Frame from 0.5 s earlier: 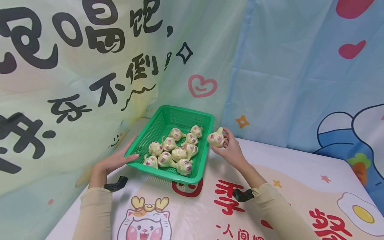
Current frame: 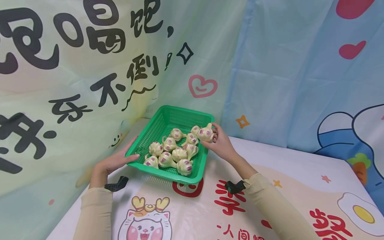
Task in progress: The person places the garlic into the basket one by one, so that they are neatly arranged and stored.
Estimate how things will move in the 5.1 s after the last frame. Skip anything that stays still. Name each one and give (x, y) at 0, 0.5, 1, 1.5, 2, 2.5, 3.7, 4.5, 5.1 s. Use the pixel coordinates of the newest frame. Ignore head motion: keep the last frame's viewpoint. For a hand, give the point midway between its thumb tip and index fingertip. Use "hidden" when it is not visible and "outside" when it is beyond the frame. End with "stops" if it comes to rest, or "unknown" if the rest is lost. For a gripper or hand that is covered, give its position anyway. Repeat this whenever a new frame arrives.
white garlic bulb with purple streaks: (206, 134) (197, 131) (191, 128) (188, 125) (186, 124) (183, 127) (180, 141) (180, 143) (180, 145)
right hand: (210, 131) (202, 128) (197, 125) (193, 122) (191, 122) (188, 125) (185, 138) (184, 141) (185, 137)

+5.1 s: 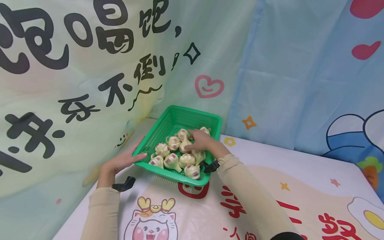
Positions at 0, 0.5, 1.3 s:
right hand: (190, 137) (196, 132) unknown

